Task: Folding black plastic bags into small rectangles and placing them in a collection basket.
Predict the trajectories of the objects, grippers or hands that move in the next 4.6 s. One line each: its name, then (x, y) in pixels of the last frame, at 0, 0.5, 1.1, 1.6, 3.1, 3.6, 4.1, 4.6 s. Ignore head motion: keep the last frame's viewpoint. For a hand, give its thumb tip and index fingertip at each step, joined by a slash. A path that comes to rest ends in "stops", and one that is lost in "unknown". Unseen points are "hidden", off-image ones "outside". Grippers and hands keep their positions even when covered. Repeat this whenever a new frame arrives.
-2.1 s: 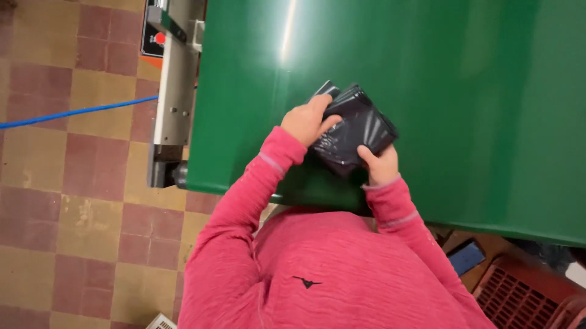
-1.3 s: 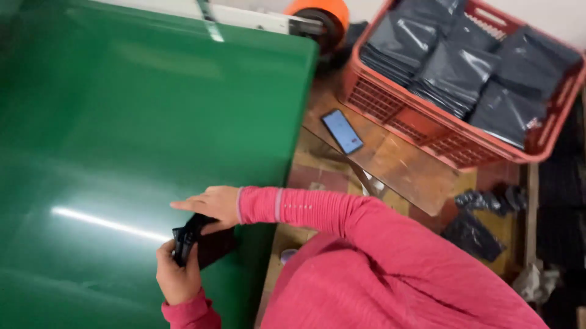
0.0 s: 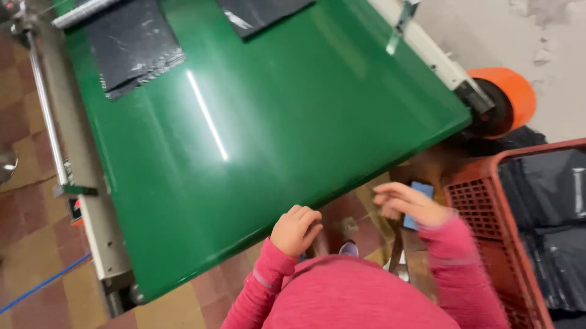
black plastic bag: (264, 13) (264, 13) (342, 94) (330, 89) (363, 106) (366, 129) (375, 139) (375, 139)
black plastic bag: (136, 44) (136, 44) (136, 44) (136, 44) (136, 44) (136, 44) (199, 209) (209, 213)
left hand: (319, 226)/(317, 219) (311, 221)/(307, 198) (359, 178)/(368, 169) (284, 95)/(282, 95) (348, 154)/(343, 152) (347, 124)/(335, 125) (240, 230)/(212, 212) (238, 262)/(234, 251)
right hand: (395, 199)/(382, 189) (390, 175)/(371, 179) (426, 185)/(418, 168) (366, 67)/(370, 56) (348, 158)/(339, 142) (383, 135)/(367, 133) (306, 237)/(301, 207) (293, 235)/(274, 225)

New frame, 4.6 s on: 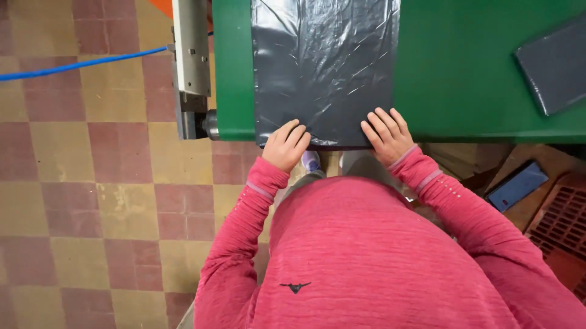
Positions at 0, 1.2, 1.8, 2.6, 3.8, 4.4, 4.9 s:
black plastic bag: (555, 67) (555, 67) (555, 67) (555, 67) outside outside outside
black plastic bag: (325, 69) (321, 57) (327, 55) (354, 71) (557, 56) (557, 65) outside
left hand: (305, 143)/(308, 129) outside (240, 9)/(278, 14) (326, 35)/(331, 60) outside/(573, 26) outside outside
right hand: (371, 141)/(363, 121) outside (383, 50)/(382, 40) (358, 104)/(354, 93) outside outside outside

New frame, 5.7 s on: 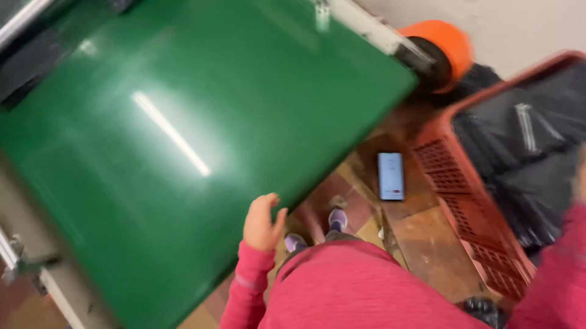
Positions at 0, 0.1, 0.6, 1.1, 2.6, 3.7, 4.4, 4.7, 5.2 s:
black plastic bag: hidden hidden (202, 85) (202, 85) (247, 94) (275, 152) (280, 162) (291, 166) (312, 150)
left hand: (281, 209)/(272, 197) (277, 219)/(268, 207) (278, 249)/(270, 233) (301, 211)/(299, 188) (229, 111)/(238, 109) (266, 168)/(264, 170) (278, 213)/(272, 209) (270, 181)/(279, 187) (270, 236)/(244, 217)

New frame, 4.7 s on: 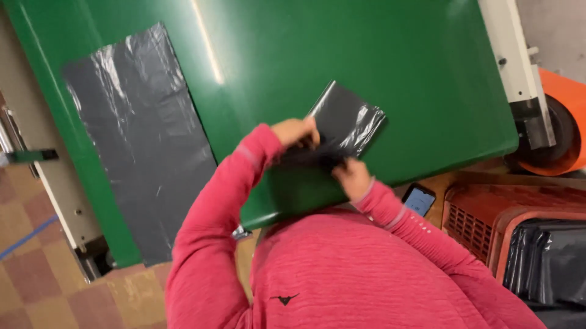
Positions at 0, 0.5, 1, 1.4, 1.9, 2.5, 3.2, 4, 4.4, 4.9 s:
black plastic bag: (337, 128) (370, 121) stops
black plastic bag: (142, 142) (142, 142) (166, 185) (165, 168) (195, 118) (185, 129) (212, 147) (220, 163) (246, 150) (362, 134)
left hand: (313, 132)/(315, 142) (290, 185)/(273, 154) (178, 237)/(176, 233) (167, 242)/(169, 230) (145, 89)/(142, 85) (115, 119)/(159, 109) (188, 193)/(183, 185) (198, 145)/(205, 156) (217, 132)/(217, 126) (330, 124)/(324, 114)
right hand: (333, 165)/(331, 159) (334, 184)/(353, 161) (246, 216)/(229, 206) (253, 221)/(237, 212) (228, 70)/(232, 64) (228, 113)/(220, 106) (202, 198)/(190, 178) (206, 210)/(194, 192) (255, 168)/(246, 159) (366, 143)/(390, 137)

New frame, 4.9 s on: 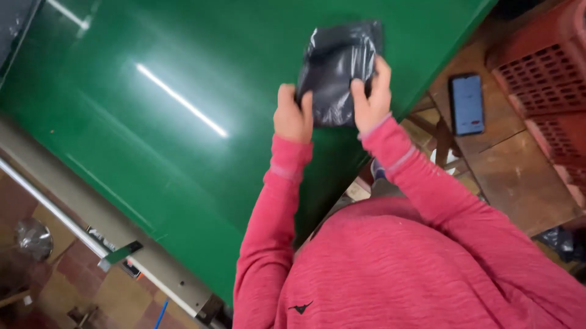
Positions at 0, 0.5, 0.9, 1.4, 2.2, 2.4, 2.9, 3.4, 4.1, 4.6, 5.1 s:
black plastic bag: (348, 46) (345, 35) (456, 48) outside hidden hidden hidden hidden hidden hidden hidden
black plastic bag: (337, 80) (343, 37) (457, 47) outside hidden hidden hidden hidden hidden hidden hidden
black plastic bag: hidden hidden hidden hidden (420, 47) (405, 65) (344, 77) (335, 80) (341, 88) (356, 84) (355, 100)
left hand: (306, 96)/(296, 93) (335, 40)/(311, 49) (442, 49)/(434, 33) outside (444, 184)/(446, 157) (431, 160)/(438, 132) (365, 132)/(359, 125) (275, 89)/(266, 90) (268, 128)/(294, 106) (340, 139)/(338, 134) (329, 103)/(325, 107)
right hand: (353, 84)/(369, 61) (363, 40)/(378, 6) (464, 37)/outside outside (473, 116)/(469, 102) (471, 125)/(467, 104) (472, 45)/(468, 26) (328, 22)/(319, 2) (380, 71)/(373, 73) (364, 132)/(348, 121) (375, 102)/(363, 97)

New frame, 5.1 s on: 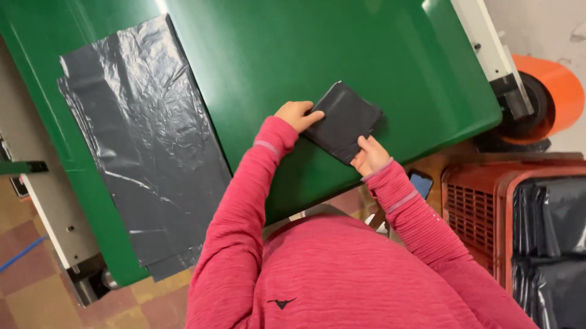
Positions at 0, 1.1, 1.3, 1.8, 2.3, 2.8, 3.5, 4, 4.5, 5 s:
black plastic bag: (343, 122) (347, 137) (347, 137) (347, 137) (347, 137) (347, 137) (347, 137) (347, 137) (347, 137) (375, 122)
black plastic bag: (145, 146) (213, 173) (217, 167) (205, 163) (201, 134) (196, 124) (183, 158) (227, 144) (224, 147) (364, 120)
left hand: (320, 109)/(314, 110) (206, 243)/(205, 240) (208, 239)/(209, 233) (212, 254)/(204, 237) (111, 155)/(153, 156) (149, 160)/(134, 159) (138, 197)/(115, 180) (183, 141)/(197, 160) (193, 148)/(178, 140) (344, 112)/(332, 101)
right hand: (359, 135)/(351, 124) (270, 219)/(252, 203) (273, 209)/(256, 198) (264, 211)/(249, 207) (206, 94)/(208, 88) (205, 82)/(205, 69) (204, 184)/(187, 169) (226, 181)/(224, 176) (236, 152)/(236, 150) (378, 127)/(403, 117)

